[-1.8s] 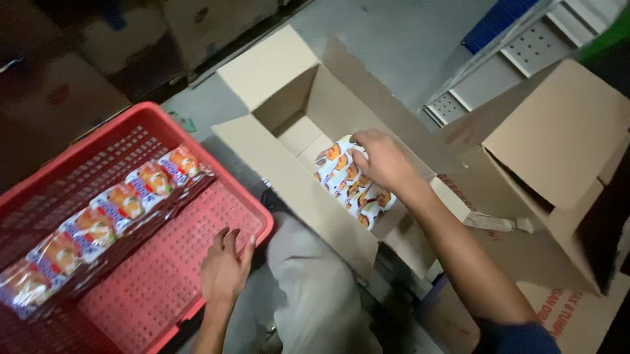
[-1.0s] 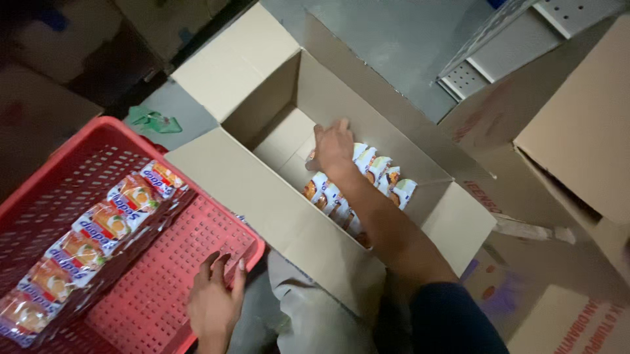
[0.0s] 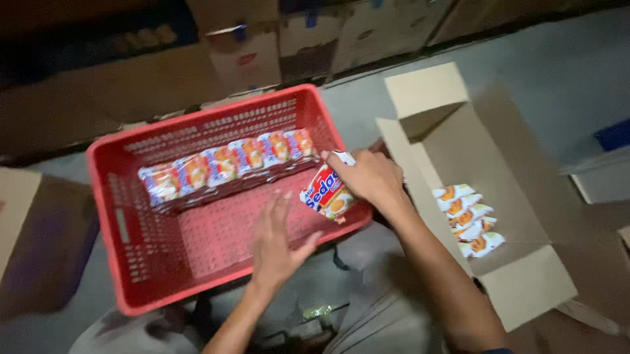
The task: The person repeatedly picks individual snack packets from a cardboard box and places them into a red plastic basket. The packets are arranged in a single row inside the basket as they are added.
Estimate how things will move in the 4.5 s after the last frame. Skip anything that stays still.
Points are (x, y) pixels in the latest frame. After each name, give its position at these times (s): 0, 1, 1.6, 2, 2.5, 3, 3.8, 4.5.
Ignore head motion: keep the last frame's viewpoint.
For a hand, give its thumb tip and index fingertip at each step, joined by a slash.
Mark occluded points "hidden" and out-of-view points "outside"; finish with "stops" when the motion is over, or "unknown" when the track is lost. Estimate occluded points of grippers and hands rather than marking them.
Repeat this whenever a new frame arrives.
Sedaap noodle packet: (330, 190) (304, 157) (301, 150) (296, 143) stops
left hand: (319, 233)/(290, 193) (310, 164)/(299, 152) (294, 167)/(303, 143) (301, 154)/(304, 138) (310, 163)/(302, 136) (293, 170)/(295, 141) (334, 219)/(328, 217) (356, 221)/(346, 217)
right hand: (323, 154)/(349, 171) (330, 152)/(338, 157) (338, 161)/(339, 159) (340, 157)/(342, 154) (337, 158)/(340, 154) (327, 163)/(332, 159) (357, 189)/(349, 186) (457, 204)/(454, 192)

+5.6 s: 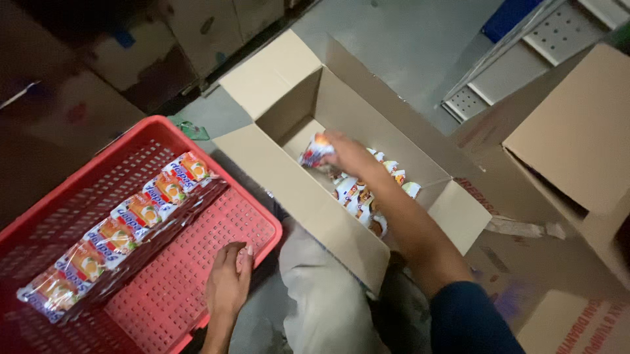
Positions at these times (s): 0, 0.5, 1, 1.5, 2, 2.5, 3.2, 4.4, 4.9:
Sedaap noodle packet: (317, 150) (194, 154) (111, 327) (43, 314) (44, 295) stops
Sedaap noodle packet: hidden hidden hidden hidden hidden hidden hidden (342, 166) (326, 118)
left hand: (248, 252)/(247, 245) (182, 304)/(170, 282) outside/(91, 348) (65, 323)/(32, 317) (62, 283)/(10, 293) (60, 281)/(15, 292) (196, 295)/(190, 276) (257, 260)/(247, 255) (242, 280)/(241, 260)
right hand: (326, 159)/(323, 142) (202, 141)/(208, 105) (99, 303)/(102, 299) (82, 320)/(84, 313) (153, 319)/(151, 307) (148, 333)/(148, 326) (158, 336)/(148, 317) (335, 177)/(339, 158) (331, 123)/(337, 115)

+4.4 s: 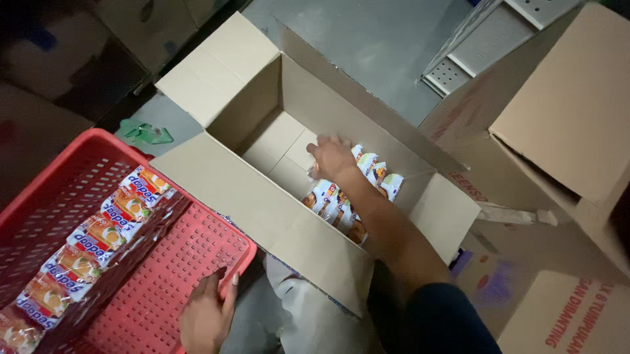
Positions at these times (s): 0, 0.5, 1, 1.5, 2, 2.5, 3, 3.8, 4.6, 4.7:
Sedaap noodle packet: (321, 163) (294, 117) (119, 304) outside (38, 333) (35, 299) stops
Sedaap noodle packet: hidden hidden hidden hidden hidden hidden hidden hidden (312, 200) (296, 183)
left hand: (235, 281)/(223, 275) (218, 308)/(216, 285) outside outside (39, 340)/(10, 349) (41, 292)/outside (70, 294)/(8, 304) (100, 301)/(71, 290) (216, 278)/(209, 267) (216, 279)/(210, 268)
right hand: (313, 175)/(316, 153) (297, 125)/(304, 114) (65, 288)/(101, 307) (33, 341)/(77, 326) (67, 343)/(91, 312) (89, 340)/(102, 314) (94, 340)/(107, 310) (90, 329)/(79, 305) (316, 208)/(305, 191) (299, 187)/(295, 175)

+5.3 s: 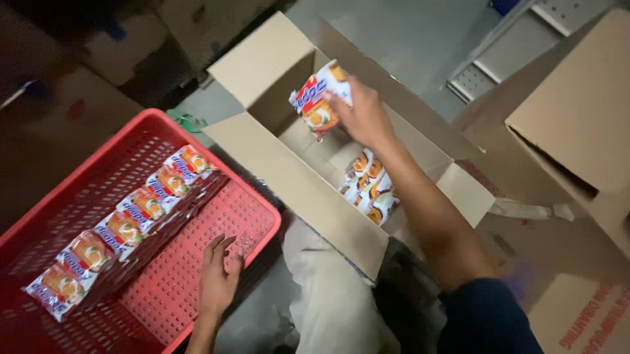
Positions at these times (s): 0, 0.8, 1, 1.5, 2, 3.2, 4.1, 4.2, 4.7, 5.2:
Sedaap noodle packet: (321, 99) (134, 285) (138, 287) (120, 250) (119, 233) stops
Sedaap noodle packet: hidden hidden hidden hidden hidden hidden (361, 165) (360, 168) (350, 157) (182, 180)
left hand: (237, 254)/(235, 240) (155, 324)/(83, 301) (148, 318)/(85, 297) (126, 257)/(104, 250) (130, 228)/(101, 229) (151, 252)/(111, 238) (259, 231)/(250, 220) (261, 227)/(253, 219) (258, 228)/(252, 220) (198, 278)/(167, 257)
right hand: (325, 97)/(334, 98) (99, 286)/(126, 286) (105, 280)/(122, 278) (122, 268)/(132, 250) (129, 273)/(131, 254) (136, 282)/(131, 261) (350, 176)/(361, 151) (352, 181)/(361, 152) (341, 147)/(368, 138) (189, 144)/(221, 169)

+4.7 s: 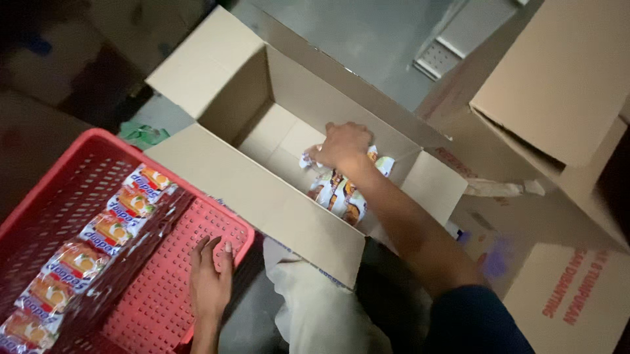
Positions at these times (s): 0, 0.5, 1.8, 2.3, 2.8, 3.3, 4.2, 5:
Sedaap noodle packet: (317, 157) (121, 217) (100, 247) (95, 238) (101, 235) stops
left hand: (227, 247)/(220, 238) (162, 318)/(118, 304) (116, 246)/(85, 244) (98, 227)/(70, 235) (115, 264)/(84, 244) (90, 282)/(77, 244) (113, 262)/(93, 231) (191, 276)/(178, 249)
right hand: (306, 149)/(333, 135) (103, 188)/(154, 207) (81, 287)/(100, 259) (116, 267)/(133, 245) (98, 281)/(111, 252) (102, 283)/(114, 253) (102, 286)/(99, 259) (111, 337)/(91, 313)

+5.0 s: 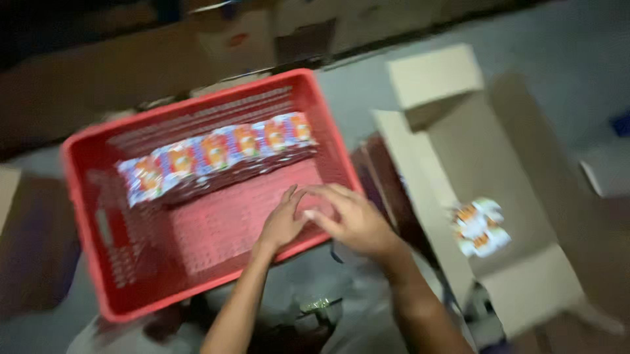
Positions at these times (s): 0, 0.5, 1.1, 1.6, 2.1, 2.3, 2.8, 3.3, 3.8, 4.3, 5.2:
Sedaap noodle packet: hidden (460, 224) (437, 216) (439, 197) (481, 132) (361, 164) (270, 216) (269, 145) (258, 130) stops
left hand: (309, 216)/(309, 190) (363, 221)/(351, 210) (367, 217)/(355, 207) (366, 217)/(352, 207) (339, 230)/(338, 208) (326, 233)/(307, 193) (295, 235)/(258, 198) (287, 157)/(266, 141) (277, 132)/(251, 125) (283, 130)/(264, 112) (282, 159)/(272, 125)
right hand: (311, 218)/(303, 192) (476, 208)/(478, 195) (432, 223)/(432, 208) (448, 196)/(439, 192) (481, 132)/(484, 127) (373, 149)/(377, 153) (269, 200)/(268, 199) (293, 181)/(296, 166) (285, 198)/(287, 174) (286, 203)/(291, 182) (282, 198)/(286, 178)

